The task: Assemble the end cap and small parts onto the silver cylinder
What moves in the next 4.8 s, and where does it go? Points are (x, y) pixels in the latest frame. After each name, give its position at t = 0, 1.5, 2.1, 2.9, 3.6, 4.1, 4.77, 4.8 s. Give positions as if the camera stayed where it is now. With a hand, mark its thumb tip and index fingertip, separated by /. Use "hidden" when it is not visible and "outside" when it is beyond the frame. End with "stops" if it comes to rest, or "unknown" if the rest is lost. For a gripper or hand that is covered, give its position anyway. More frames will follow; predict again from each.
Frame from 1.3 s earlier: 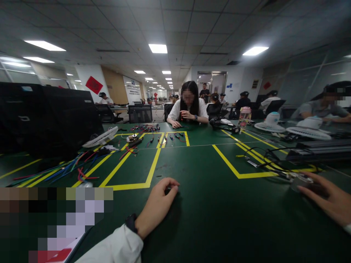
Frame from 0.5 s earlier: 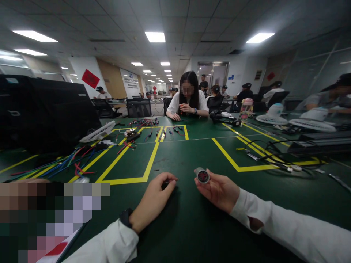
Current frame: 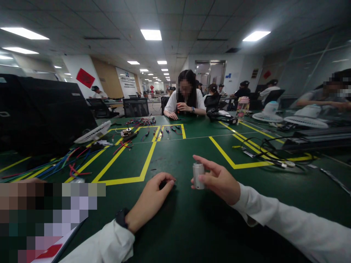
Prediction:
silver metal cylinder: (199, 176) (187, 188) (186, 189) (182, 185) (181, 185) (245, 159) (267, 166) (268, 166)
left hand: (174, 179)/(176, 181) (186, 186)/(190, 179) (188, 189)/(190, 181) (184, 192)/(185, 179) (171, 172)/(174, 171) (164, 170)/(171, 173) stops
right hand: (200, 179)/(194, 158) (188, 195)/(189, 180) (187, 185)/(186, 184) (194, 185)/(191, 183) (189, 181)/(184, 168) (241, 159)/(242, 150) (279, 168)/(282, 155) (271, 171)/(272, 159)

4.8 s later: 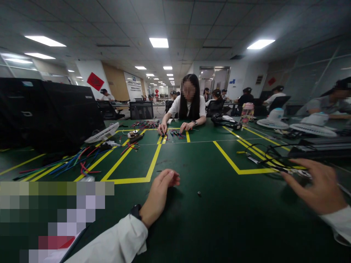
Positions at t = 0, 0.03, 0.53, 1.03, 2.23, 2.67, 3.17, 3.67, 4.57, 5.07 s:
silver metal cylinder: (272, 171) (273, 172) (299, 180) (299, 180) (299, 180) (299, 180) (299, 180) (298, 180) (194, 177) (197, 180)
right hand: (285, 174)/(288, 161) (276, 177)/(276, 165) (207, 184)/(205, 185) unknown

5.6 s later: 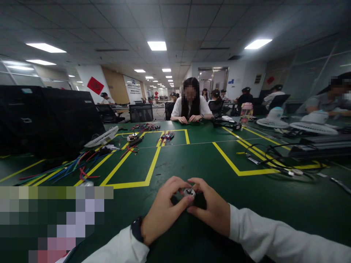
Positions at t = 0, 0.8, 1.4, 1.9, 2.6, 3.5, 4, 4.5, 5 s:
silver metal cylinder: (189, 196) (188, 198) (214, 180) (253, 182) (305, 184) stops
left hand: (191, 196)/(193, 190) (181, 183)/(184, 184) (181, 188)/(187, 189) (181, 187)/(186, 192) (176, 183)/(183, 186) (175, 185)/(181, 189) stops
right hand: (192, 209)/(188, 183) (192, 208)/(187, 191) (218, 183)/(211, 173) unknown

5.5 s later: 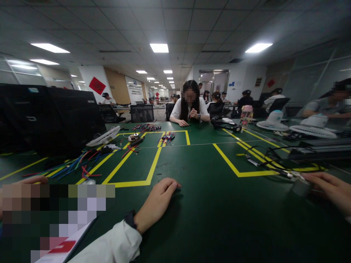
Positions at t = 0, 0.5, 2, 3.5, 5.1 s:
silver metal cylinder: (302, 186) (302, 186) (199, 182) (193, 192) (302, 181)
left hand: (176, 181)/(181, 188) (167, 183)/(171, 187) (179, 187)/(181, 192) (193, 188)/(195, 187) (173, 180)/(177, 181)
right hand: (306, 176)/(303, 175) (296, 184)/(311, 175) (200, 176)/(190, 178) (195, 203)/(193, 183) (303, 185)/(304, 175)

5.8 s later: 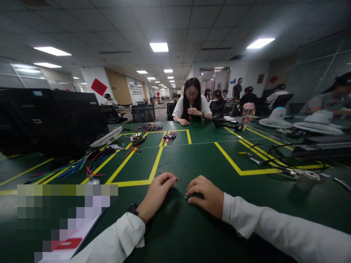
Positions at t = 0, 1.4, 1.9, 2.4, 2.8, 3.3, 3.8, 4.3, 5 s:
silver metal cylinder: (307, 180) (307, 180) (307, 180) (307, 180) (275, 177) (238, 172) (200, 180) (206, 180) (193, 187)
left hand: (176, 177)/(178, 180) (175, 176)/(175, 175) (176, 177)/(176, 176) (174, 175)/(175, 175) (173, 175)/(174, 175) (174, 175)/(175, 176) (174, 175)/(176, 177) (174, 176)/(176, 177) (186, 186)/(190, 181)
right hand: (189, 203)/(186, 197) (308, 173)/(312, 173) (306, 171)/(310, 165) unknown

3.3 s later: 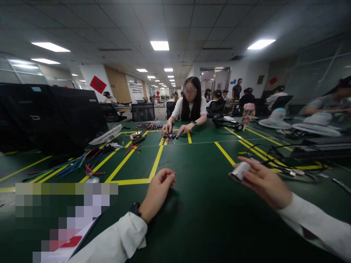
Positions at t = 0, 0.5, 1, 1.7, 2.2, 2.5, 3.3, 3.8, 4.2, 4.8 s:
silver metal cylinder: (240, 172) (202, 179) (207, 179) (194, 186) (194, 187) (201, 185) (201, 186) (205, 178) (232, 173) (256, 175)
left hand: (175, 174)/(176, 175) (175, 174)/(177, 176) (175, 175)/(177, 176) (187, 185)/(191, 181) (190, 176)/(194, 176) (189, 191)/(193, 186) (170, 171)/(176, 174) (171, 170)/(177, 176) (171, 171)/(177, 178) (172, 170)/(178, 179)
right hand: (244, 174)/(240, 159) (204, 173)/(196, 171) (206, 173)/(197, 174) (191, 198)/(191, 171) (192, 199)/(192, 177) (201, 196)/(198, 179) (205, 191)/(197, 173) (207, 179)/(203, 167) (234, 175)/(233, 163) (258, 184)/(256, 171)

